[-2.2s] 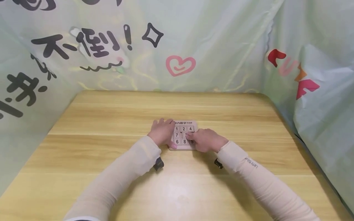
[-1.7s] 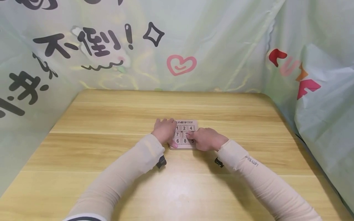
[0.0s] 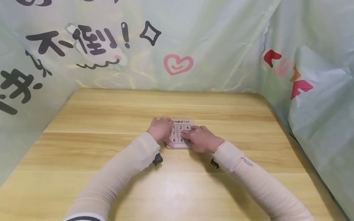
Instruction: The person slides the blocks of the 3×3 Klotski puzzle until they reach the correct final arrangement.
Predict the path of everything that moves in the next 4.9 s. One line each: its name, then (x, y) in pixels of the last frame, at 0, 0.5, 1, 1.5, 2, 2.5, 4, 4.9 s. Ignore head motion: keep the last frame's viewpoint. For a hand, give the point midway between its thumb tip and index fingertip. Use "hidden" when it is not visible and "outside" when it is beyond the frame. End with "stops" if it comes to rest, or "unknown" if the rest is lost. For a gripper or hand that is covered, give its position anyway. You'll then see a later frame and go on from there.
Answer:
number 4 tile: (188, 128) (187, 128) (188, 134) (187, 134) (185, 134) stops
number 7 tile: (174, 134) (174, 134) (174, 134) (174, 134) (174, 134) (174, 134) hidden (181, 128)
right hand: (190, 139) (191, 132) (194, 137) (189, 134) (187, 136) (191, 134) (181, 139) (187, 134)

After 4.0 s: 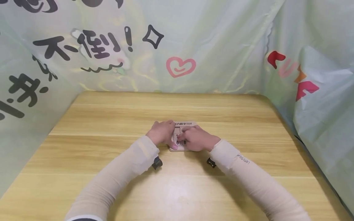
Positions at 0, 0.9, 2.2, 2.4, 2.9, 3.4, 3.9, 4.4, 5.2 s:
number 1 tile: (177, 137) (177, 136) (177, 136) (177, 136) (177, 135) (176, 130) stops
number 3 tile: (184, 130) (184, 130) (184, 130) (176, 130) (183, 130) (183, 130) (183, 130) (183, 130) (190, 130)
number 4 tile: (185, 136) (185, 136) (185, 136) (185, 136) (184, 136) (182, 136) (177, 136) stops
number 7 tile: hidden (184, 131) (190, 129) (190, 129) (190, 129) (190, 129) (190, 129) (190, 130) (191, 136)
right hand: (184, 141) (190, 136) (191, 134) (187, 134) (183, 140) (187, 138) (187, 141) (192, 137) (194, 135)

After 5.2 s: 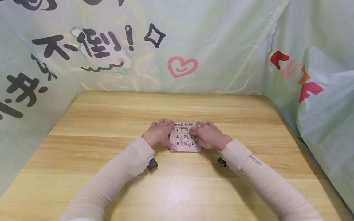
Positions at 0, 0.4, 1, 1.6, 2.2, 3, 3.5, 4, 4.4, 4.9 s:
right hand: (196, 136) (193, 136) (191, 142) (198, 140) stops

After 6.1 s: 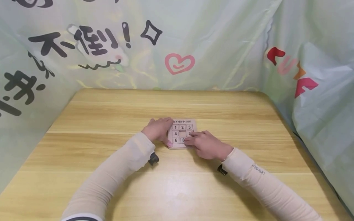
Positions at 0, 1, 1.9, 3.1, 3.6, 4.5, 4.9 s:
number 6 tile: (176, 141) (176, 141) (176, 141) (176, 141) (179, 140) (183, 139) (182, 133)
number 8 tile: (183, 140) (182, 133) (187, 134) stops
right hand: (193, 146) (188, 139) (195, 140) (197, 142) (187, 142) (189, 142) (194, 144)

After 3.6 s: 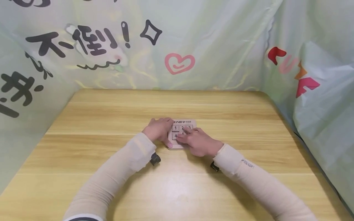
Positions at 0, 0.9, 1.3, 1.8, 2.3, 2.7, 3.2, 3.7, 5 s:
number 6 tile: (181, 141) (183, 140) (183, 134) (183, 134) (189, 134) hidden hidden hidden hidden
number 7 tile: hidden hidden (190, 140) (183, 140) (183, 140) (183, 140) (179, 141) (175, 141) (175, 141)
number 8 tile: (189, 137) (189, 137) (189, 137) (189, 137) (189, 137) (189, 137) hidden hidden (180, 146)
right hand: (187, 143) (189, 143) (194, 145) (193, 140) (190, 137) (190, 138) (183, 140) (184, 148) (191, 148)

